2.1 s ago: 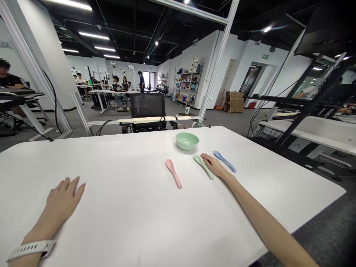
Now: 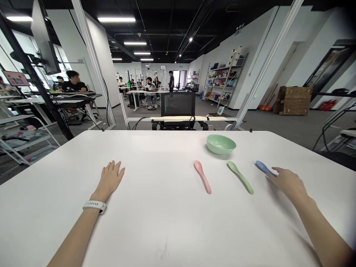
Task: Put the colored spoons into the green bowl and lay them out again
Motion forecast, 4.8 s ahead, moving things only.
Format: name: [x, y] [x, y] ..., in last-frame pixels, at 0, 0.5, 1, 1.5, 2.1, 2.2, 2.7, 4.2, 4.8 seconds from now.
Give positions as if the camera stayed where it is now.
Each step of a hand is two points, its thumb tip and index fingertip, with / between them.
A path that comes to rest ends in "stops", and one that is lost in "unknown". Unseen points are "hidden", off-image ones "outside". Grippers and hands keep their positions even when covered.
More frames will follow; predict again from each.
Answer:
blue plastic spoon: [271, 175] [267, 160] [226, 146] [228, 147] [228, 147] [228, 147] [228, 147] [273, 174] [277, 176]
right hand: [267, 172]/[265, 171] [266, 160]/[260, 161] [229, 144]/[224, 148] [247, 145]/[241, 142] [255, 171]/[246, 170] [257, 169]/[247, 168] [230, 141]/[226, 142] [268, 173]/[268, 174] [237, 171]/[243, 175]

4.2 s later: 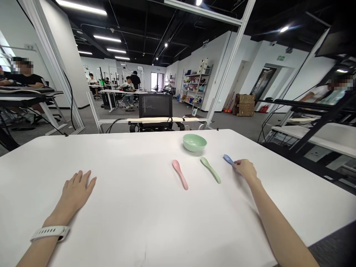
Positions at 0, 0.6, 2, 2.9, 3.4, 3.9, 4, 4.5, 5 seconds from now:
green plastic spoon: [211, 170] [211, 170] [208, 169] [179, 174] [180, 173] [180, 174] stops
pink plastic spoon: [180, 174] [180, 174] [209, 172] stops
right hand: [231, 164]/[231, 164] [209, 166]/[214, 168] [212, 174]/[208, 173] [179, 176]/[177, 173] [181, 175]/[178, 180] [180, 175]/[179, 181] [180, 175]/[179, 181] [179, 176]/[179, 180] [199, 155]/[195, 151]

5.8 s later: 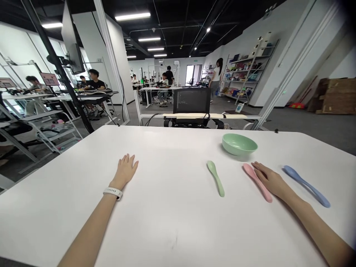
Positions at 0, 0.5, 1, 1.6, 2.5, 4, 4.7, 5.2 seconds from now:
blue plastic spoon: [306, 185] [306, 185] [303, 172] [246, 145] [246, 148] hidden [245, 152] [305, 171]
green plastic spoon: [216, 178] [216, 178] [216, 178] [216, 178] [216, 178] [216, 178] [246, 172] [299, 180]
right hand: [256, 169]/[250, 165] [278, 166]/[275, 161] [300, 169]/[289, 165] [252, 143]/[245, 147] [274, 173]/[264, 170] unknown

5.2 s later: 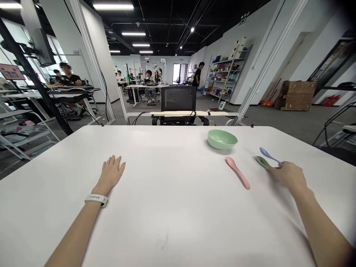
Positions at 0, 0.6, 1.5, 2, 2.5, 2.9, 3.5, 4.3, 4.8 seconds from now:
blue plastic spoon: [274, 159] [276, 158] [272, 156] [237, 163] [205, 170] stops
right hand: [270, 166]/[271, 168] [276, 168]/[277, 167] [264, 164]/[269, 164] unknown

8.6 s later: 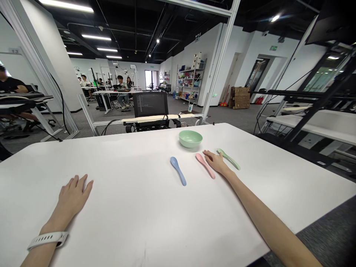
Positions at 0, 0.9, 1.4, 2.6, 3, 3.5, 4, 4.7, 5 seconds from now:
blue plastic spoon: [179, 171] [179, 171] [179, 171] [179, 171] [179, 171] [179, 171] [186, 156] [193, 141] [196, 142]
right hand: [206, 156]/[200, 154] [206, 156]/[199, 153] [205, 157]/[200, 155] [199, 151]/[196, 149] [206, 157]/[202, 155] [194, 153]/[193, 151] unknown

